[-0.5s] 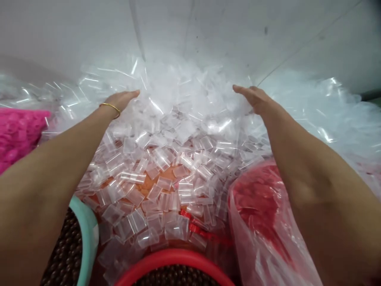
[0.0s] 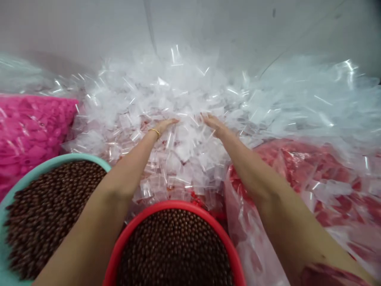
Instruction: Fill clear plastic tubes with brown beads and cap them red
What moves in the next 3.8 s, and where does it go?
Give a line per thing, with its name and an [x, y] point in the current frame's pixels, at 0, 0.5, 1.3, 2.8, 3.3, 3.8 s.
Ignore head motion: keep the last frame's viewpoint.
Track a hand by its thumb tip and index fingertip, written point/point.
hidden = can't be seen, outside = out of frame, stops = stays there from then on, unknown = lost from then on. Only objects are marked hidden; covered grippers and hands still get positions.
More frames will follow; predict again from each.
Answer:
bunch of clear plastic tubes: [188, 141] [187, 176] [173, 255] [165, 238] stops
plastic bag of red caps: [310, 203] [310, 203] [310, 203] [310, 203] [310, 203] outside
right hand: [197, 113]/[196, 115] [189, 163]/[177, 161] [181, 275]/[179, 226] unknown

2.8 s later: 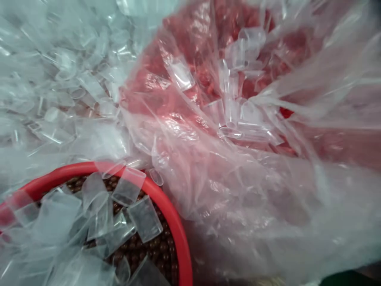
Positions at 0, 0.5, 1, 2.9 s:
plastic bag of red caps: [250, 127] [250, 127] outside [285, 144]

